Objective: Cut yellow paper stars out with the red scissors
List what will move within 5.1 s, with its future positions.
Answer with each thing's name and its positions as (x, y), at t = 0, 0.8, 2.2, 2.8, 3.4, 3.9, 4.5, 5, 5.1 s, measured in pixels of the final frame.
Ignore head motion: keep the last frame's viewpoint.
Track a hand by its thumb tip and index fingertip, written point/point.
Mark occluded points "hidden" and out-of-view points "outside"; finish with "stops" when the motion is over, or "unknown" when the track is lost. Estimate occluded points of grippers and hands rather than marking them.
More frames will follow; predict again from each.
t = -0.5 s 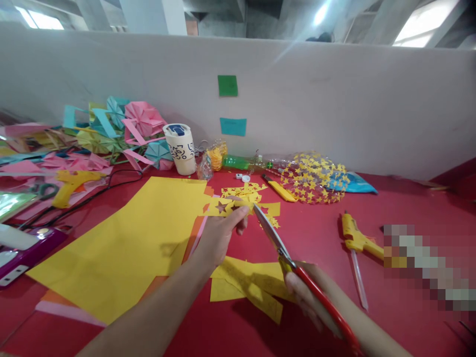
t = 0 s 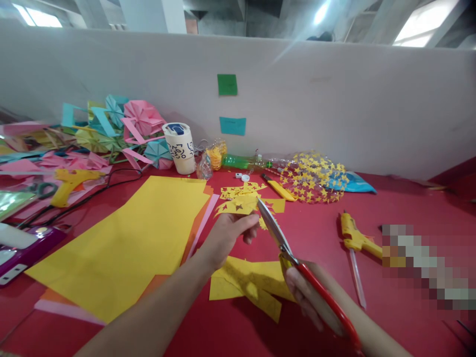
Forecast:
left hand: (256, 215)/(256, 232) (245, 207)/(248, 218) (246, 208)/(246, 219) (241, 205)/(242, 217) (251, 213)/(254, 227) (251, 214)/(255, 228) (249, 212)/(253, 226) (242, 202)/(243, 213) (244, 203)/(245, 215)

